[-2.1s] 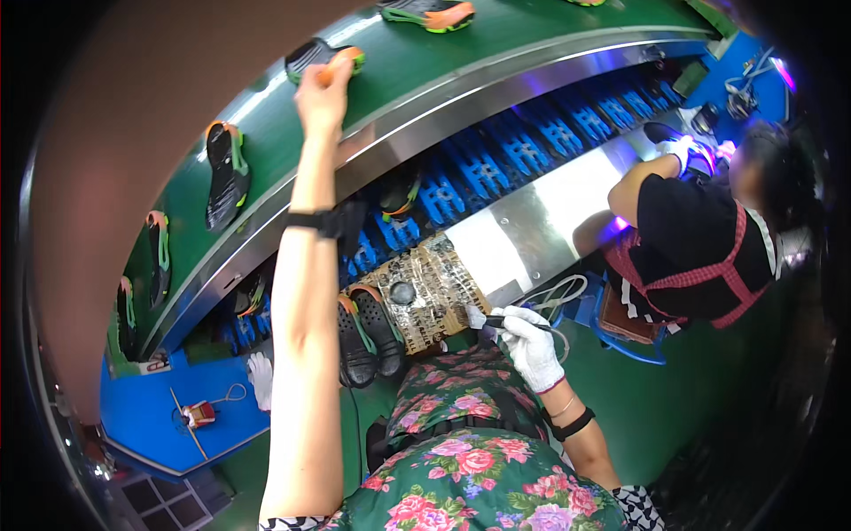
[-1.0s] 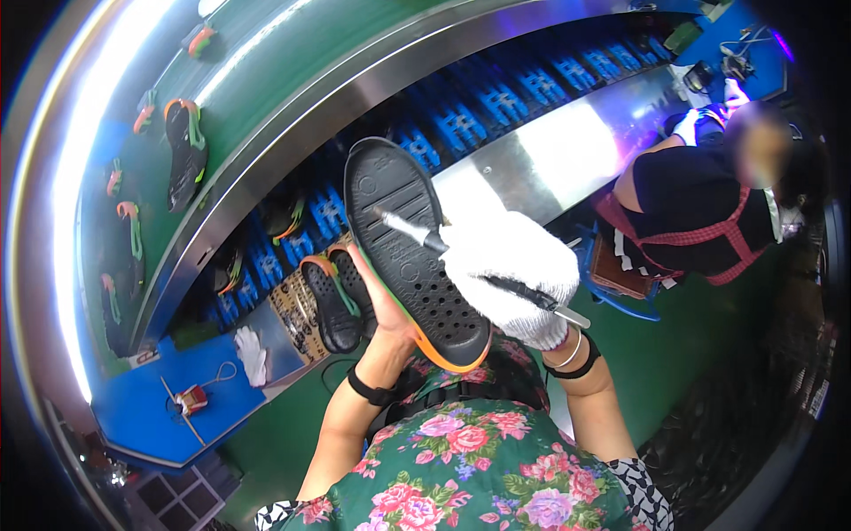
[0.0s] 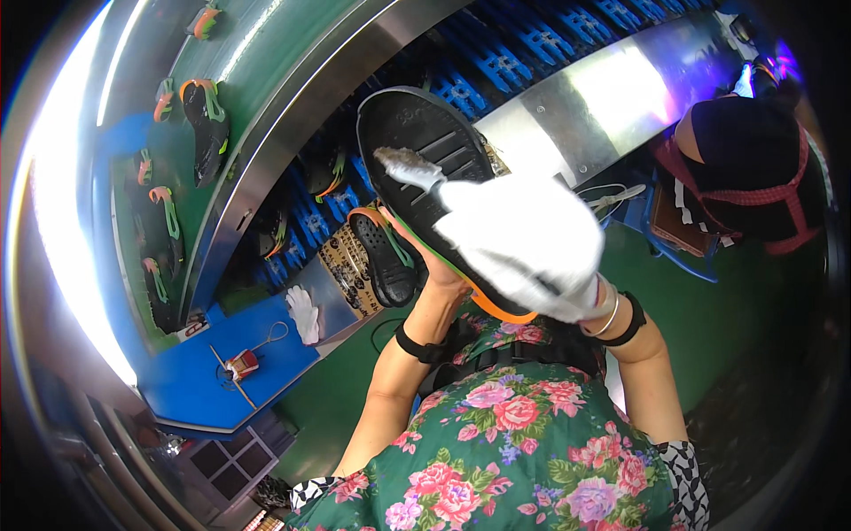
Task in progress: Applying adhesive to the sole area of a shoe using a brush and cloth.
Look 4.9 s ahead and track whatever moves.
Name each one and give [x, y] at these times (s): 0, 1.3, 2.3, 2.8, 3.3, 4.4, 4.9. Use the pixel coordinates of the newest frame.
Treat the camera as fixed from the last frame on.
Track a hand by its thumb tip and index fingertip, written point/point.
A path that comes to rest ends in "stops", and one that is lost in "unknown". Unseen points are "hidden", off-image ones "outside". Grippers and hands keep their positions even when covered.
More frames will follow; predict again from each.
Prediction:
black shoe sole with orange and green trim: [439, 196] [419, 170] [395, 165] [390, 164] [396, 160] [419, 134] [422, 133]
black-handled glue brush: [445, 191] [468, 239] [508, 244] [511, 252] [519, 248] [528, 249] [534, 253]
left hand: [387, 219]/[427, 173] [422, 195]/[478, 186] [332, 223]/[443, 152] [328, 223]/[444, 152] [410, 181]/[456, 153] [344, 198]/[476, 126] [366, 181]/[480, 126]
right hand: [484, 252]/[457, 225] [493, 276]/[478, 259] [528, 271]/[523, 255] [533, 272]/[532, 262] [543, 275]/[541, 259] [546, 291]/[534, 280] [555, 291]/[541, 283]

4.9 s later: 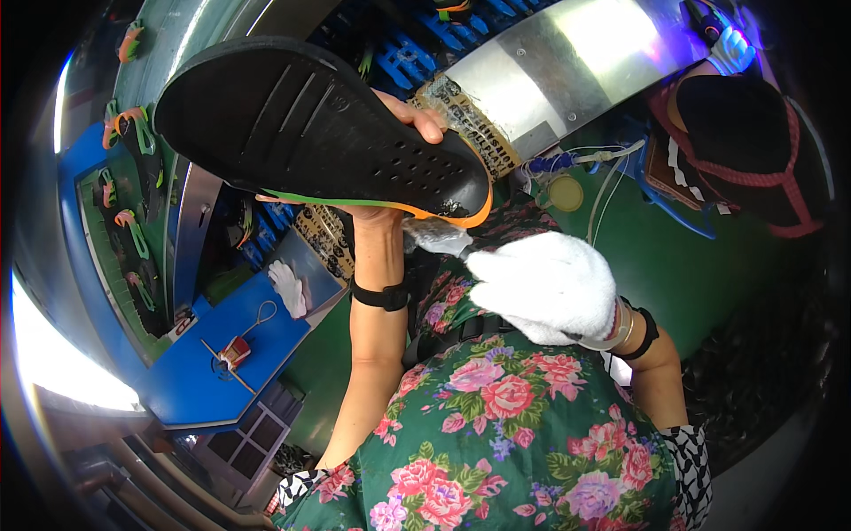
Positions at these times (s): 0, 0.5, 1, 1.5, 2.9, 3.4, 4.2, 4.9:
black shoe sole with orange and green trim: [323, 137] [323, 140] [332, 137] [363, 144] [496, 151] [472, 148] [463, 156] [454, 140]
black-handled glue brush: [475, 252] [498, 243] [491, 249] [508, 260] [489, 241] [513, 216] [513, 165] [478, 124]
left hand: [274, 203]/[394, 113] [349, 161]/[406, 121] [357, 150]/[414, 129] [371, 165]/[445, 141] [437, 102]/[507, 130] [405, 106]/[497, 129] [392, 169]/[461, 145] [408, 157]/[506, 126]
right hand: [502, 293]/[479, 292] [520, 284]/[505, 280] [523, 290]/[500, 292] [535, 287]/[529, 277] [524, 282]/[498, 278] [540, 227]/[532, 215] [539, 196]/[534, 184] [515, 190]/[492, 151]

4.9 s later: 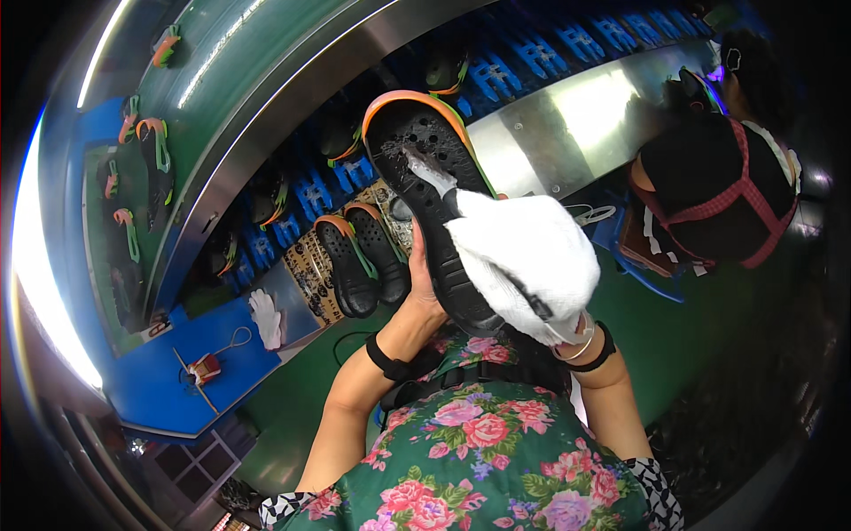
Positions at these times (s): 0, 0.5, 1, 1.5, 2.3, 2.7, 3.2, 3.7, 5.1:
black shoe sole with orange and green trim: [436, 206] [424, 175] [402, 168] [387, 169] [424, 178] [464, 178] [496, 204] [483, 181] [426, 166]
black-handled glue brush: [455, 199] [435, 240] [453, 239] [468, 260] [467, 305] [461, 302] [468, 320] [471, 282] [542, 267]
left hand: [394, 216]/[484, 197] [376, 199]/[461, 160] [365, 185]/[464, 149] [351, 183]/[416, 129] [356, 177]/[475, 157] [399, 170]/[470, 164] [427, 190]/[466, 194] [411, 176]/[463, 176] [352, 182]/[408, 158]
right hand: [479, 257]/[462, 224] [468, 272]/[456, 252] [470, 281]/[456, 268] [493, 292]/[489, 281] [494, 328]/[484, 316] [491, 340]/[468, 333] [499, 352]/[481, 342] [498, 302]/[489, 291] [557, 273]/[561, 263]

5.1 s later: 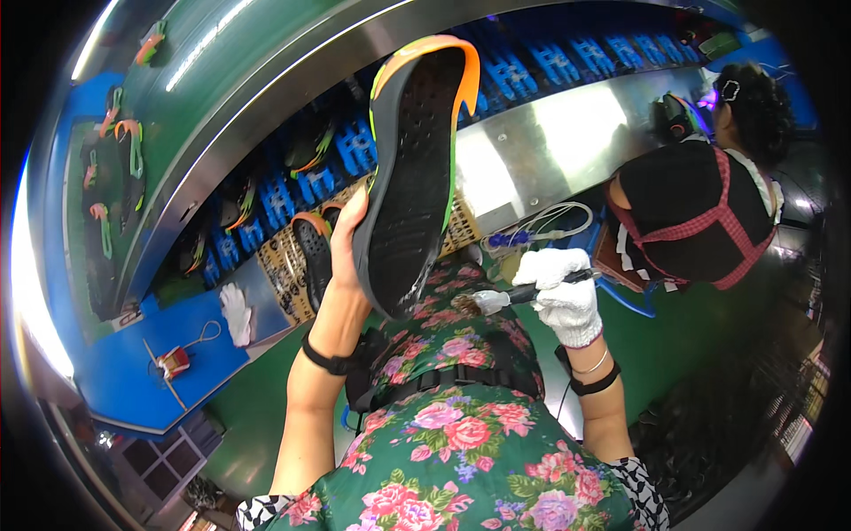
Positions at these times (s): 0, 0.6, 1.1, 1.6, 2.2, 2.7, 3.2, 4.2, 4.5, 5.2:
black shoe sole with orange and green trim: [412, 179] [417, 192] [307, 221] [267, 234] [185, 72] [185, 72] [185, 72] [185, 72] [185, 72] [195, 98]
black shoe sole with orange and green trim: hidden hidden outside outside outside outside [309, 94] [449, 204] [478, 202] [466, 226]
black-handled glue brush: [521, 293] [541, 284] [528, 280] [513, 280] [481, 275] [480, 269] [529, 258] [478, 197] [504, 196] [491, 211]
left hand: [334, 188]/[394, 167] [344, 216]/[404, 182] [268, 244]/[343, 199] [258, 263]/[310, 254] [171, 136]/[229, 82] outside [331, 156]/[297, 113] [417, 274]/[444, 210] [285, 167]/[253, 129] [166, 175]/[165, 153]
right hand: [535, 300]/[540, 290] [552, 291]/[551, 281] [539, 283]/[537, 270] [530, 281]/[530, 269] [495, 277]/[490, 264] [494, 271]/[492, 258] [546, 268]/[548, 253] [502, 208]/[484, 187] [527, 203]/[508, 182] [514, 216]/[497, 198]

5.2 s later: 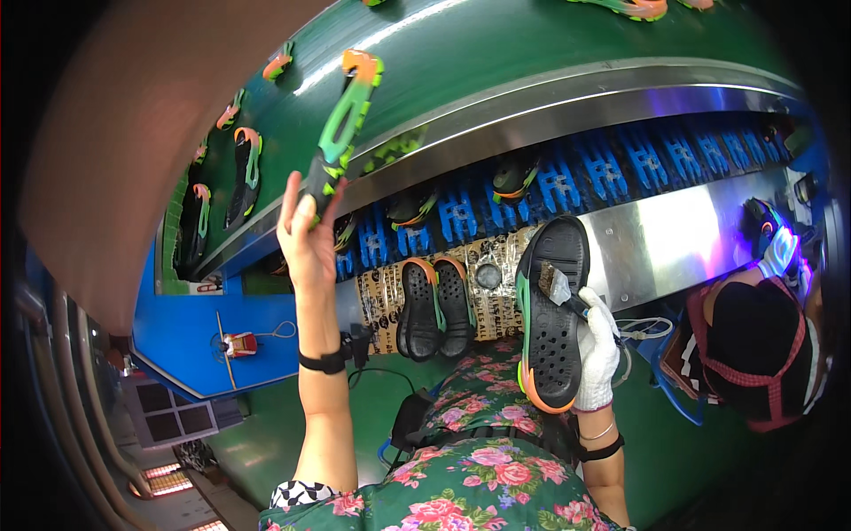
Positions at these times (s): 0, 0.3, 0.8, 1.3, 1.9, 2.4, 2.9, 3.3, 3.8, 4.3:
black shoe sole with orange and green trim: [340, 137] [390, 172] [377, 187] [351, 219] [319, 220] [292, 218] [300, 156] [312, 125] stops
black shoe sole with orange and green trim: [553, 315] [547, 317] [548, 323] [546, 321] [542, 320] [544, 323] [543, 324] [555, 322] [581, 327] [587, 332]
black-handled glue brush: [576, 304] [571, 304] [571, 307] [568, 305] [567, 306] [568, 309] [566, 310] [579, 308] [607, 315] [612, 323]
left hand: [304, 199]/[300, 173] [351, 268]/[334, 205] [358, 275]/[326, 205] [355, 267]/[310, 207] [325, 239]/[287, 200] [315, 185]/[279, 166] [336, 138]/[269, 127] [314, 238]/[351, 200] [517, 337]/[518, 291] [528, 342]/[525, 330]
right hand: [595, 313]/[584, 293] [589, 313]/[580, 294] [589, 316]/[580, 296] [588, 312]/[577, 293] [585, 314]/[574, 293] [586, 316]/[575, 296] [585, 319]/[573, 298] [598, 316]/[586, 296] [628, 312]/[611, 291] [633, 322]/[620, 300]

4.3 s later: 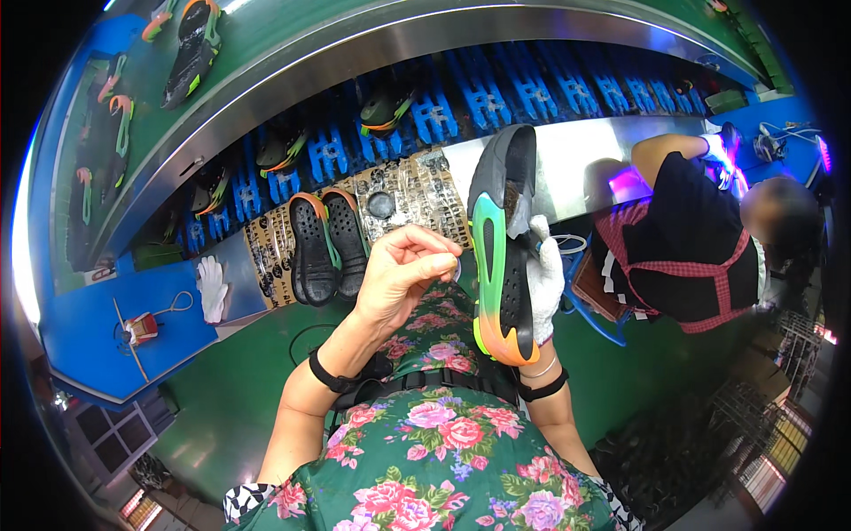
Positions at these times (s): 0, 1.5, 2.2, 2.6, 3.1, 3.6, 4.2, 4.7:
black shoe sole with orange and green trim: [505, 246] [511, 236] [463, 231] [455, 229] [470, 220] [461, 225] [449, 211] [440, 200]
black-handled glue brush: [529, 236] [539, 223] [508, 237] [500, 219] [476, 211] [506, 199] [463, 239] [492, 222]
left hand: [444, 261]/[438, 249] [439, 220]/[452, 208] [386, 190]/[476, 195] [380, 190]/[463, 180] [390, 199]/[492, 190] [389, 203]/[465, 181] unknown
right hand: [552, 234]/[536, 212] [561, 230]/[546, 210] [513, 261]/[521, 234] [517, 257]/[520, 242] [497, 254]/[494, 229] [504, 275]/[501, 242] [494, 294]/[485, 255] [491, 280]/[485, 250]

